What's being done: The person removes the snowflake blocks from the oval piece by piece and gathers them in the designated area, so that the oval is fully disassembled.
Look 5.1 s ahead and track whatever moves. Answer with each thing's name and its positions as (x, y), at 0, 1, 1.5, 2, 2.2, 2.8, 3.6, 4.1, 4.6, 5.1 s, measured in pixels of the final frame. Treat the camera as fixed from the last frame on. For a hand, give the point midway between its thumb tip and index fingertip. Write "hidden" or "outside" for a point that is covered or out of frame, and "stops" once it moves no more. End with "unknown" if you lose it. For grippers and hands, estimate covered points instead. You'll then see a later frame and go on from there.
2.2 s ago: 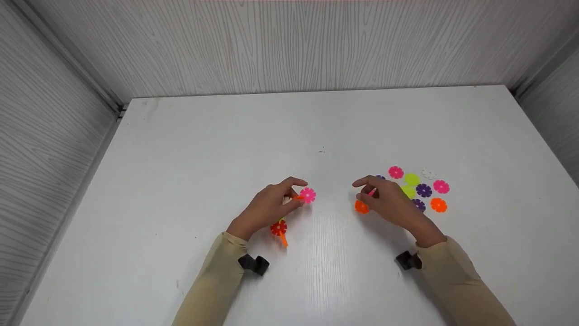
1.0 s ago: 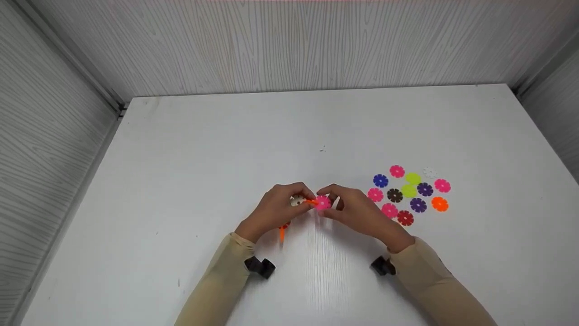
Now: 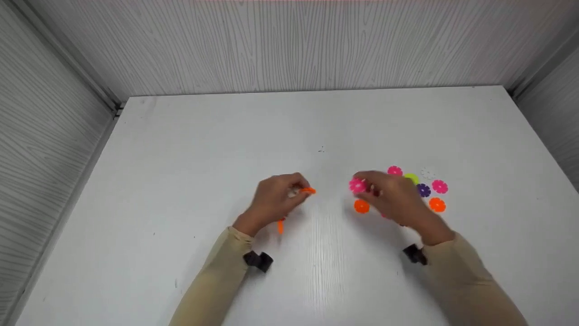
pink snowflake block: (357, 186) (426, 186) (435, 201) (436, 214) (435, 217) stops
orange snowflake block: (308, 191) (294, 191) (298, 187) (303, 189) (304, 189) (308, 192) (312, 194) (314, 194) (321, 195) (323, 193)
white snowflake block: (293, 197) (280, 189) (285, 190) (290, 190) (292, 191) (297, 192) (300, 194) (303, 194) (308, 195) (310, 195)
yellow snowflake block: hidden hidden (279, 195) (284, 194) (286, 194) (290, 197) (294, 198) (296, 199) (302, 199) (304, 199)
red snowflake block: (280, 223) (269, 214) (275, 212) (278, 212) (279, 213) (282, 214) (286, 215) (289, 215) (294, 216) (296, 216)
orange snowflake block: (280, 226) (266, 222) (275, 221) (277, 221) (279, 222) (280, 223) (284, 224) (286, 224) (293, 224) (295, 225)
left hand: (296, 188) (292, 189) (291, 188) (293, 189) (295, 190) (299, 191) (301, 193) (302, 192) (308, 193) (312, 193)
right hand: (367, 183) (420, 185) (429, 201) (430, 211) (430, 214) (426, 217) (407, 198) (369, 191) (326, 190) (316, 192)

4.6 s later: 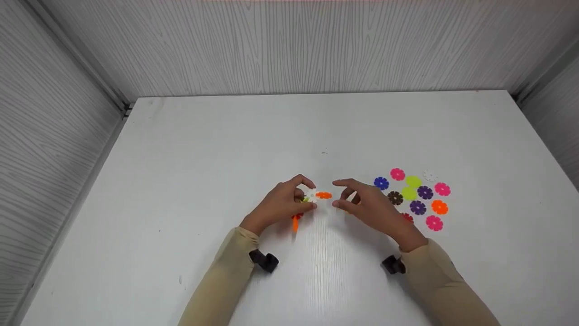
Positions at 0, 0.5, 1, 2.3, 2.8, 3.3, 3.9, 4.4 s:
orange snowflake block: (324, 196) (326, 193) (345, 181) (417, 202) (423, 220) (426, 230) stops
white snowflake block: (311, 196) (313, 195) (309, 186) (282, 187) (285, 187) (286, 188) (288, 191) (296, 192)
yellow snowflake block: (305, 199) (307, 199) (301, 191) (275, 192) (277, 192) (278, 193) (280, 195) (288, 196)
red snowflake block: (298, 216) (300, 216) hidden (269, 209) (271, 209) hidden hidden hidden
orange snowflake block: (296, 224) (298, 224) (290, 217) (266, 217) (268, 217) (269, 218) (268, 219) (275, 219)
left hand: (311, 193) (315, 193) (305, 185) (283, 185) (284, 185) (286, 186) (287, 188) (290, 191)
right hand: (329, 191) (319, 192) (344, 180) (414, 199) (419, 214) (421, 224) (420, 218) (389, 195)

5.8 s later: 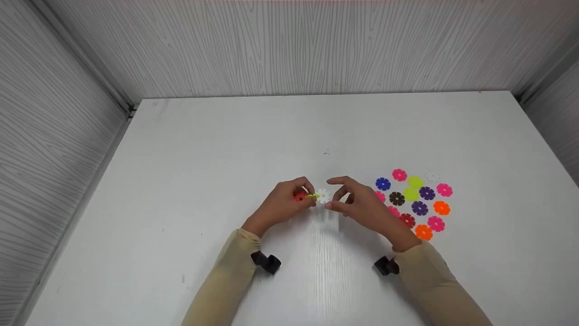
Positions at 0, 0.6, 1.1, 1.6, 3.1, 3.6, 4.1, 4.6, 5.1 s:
white snowflake block: (322, 196) (328, 196) (337, 195) (364, 185) (379, 218) stops
yellow snowflake block: (313, 197) (318, 195) (326, 194) (316, 180) (301, 188) (304, 190) (313, 197) (330, 203) (338, 206)
red snowflake block: (300, 196) (305, 195) (311, 192) (303, 182) (290, 192) (293, 192) (301, 197) (318, 200) (326, 204)
orange snowflake block: hidden hidden hidden hidden (289, 196) (292, 197) (296, 202) (312, 205) (319, 209)
left hand: (311, 193) (316, 193) (321, 193) (312, 180) (295, 191) (296, 190) (302, 195) (318, 199) (325, 203)
right hand: (323, 190) (322, 192) (332, 193) (361, 185) (375, 218) (375, 218) (374, 207) (348, 202) (336, 207)

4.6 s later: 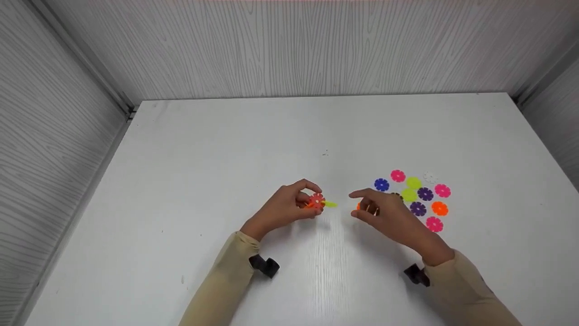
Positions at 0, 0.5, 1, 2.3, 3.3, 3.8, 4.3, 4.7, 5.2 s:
yellow snowflake block: (329, 204) (337, 207) (365, 191) (395, 230) stops
red snowflake block: (317, 201) (325, 205) (314, 189) (296, 197) (315, 204) (333, 214) (341, 217) (350, 212) (412, 210)
orange snowflake block: (311, 206) (318, 210) (308, 194) (290, 202) (306, 206) (322, 214) (329, 215) (330, 211) (311, 189)
left hand: (317, 200) (324, 204) (309, 189) (294, 197) (311, 202) (321, 212) (327, 213) (324, 207) (310, 186)
right hand: (347, 203) (335, 207) (369, 196) (394, 225) (377, 209) (343, 214) (332, 216) (345, 211) (402, 208)

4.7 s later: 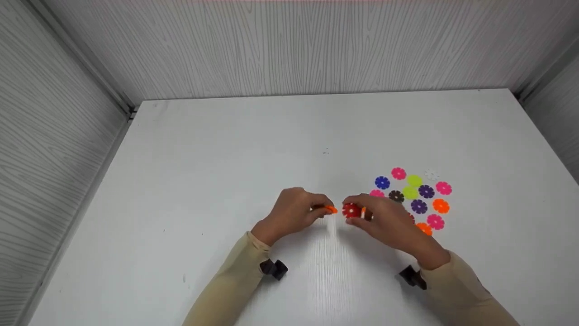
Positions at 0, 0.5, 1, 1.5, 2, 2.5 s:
red snowflake block: (351, 210) (413, 207) (426, 213) (424, 228) (416, 240) (415, 243)
orange snowflake block: (330, 209) (311, 187) (335, 181) (339, 175) (345, 178) (349, 179)
left hand: (324, 205) (310, 185) (335, 178) (336, 171) (343, 172) (345, 171)
right hand: (345, 209) (403, 205) (418, 209) (419, 224) (409, 237) (408, 238)

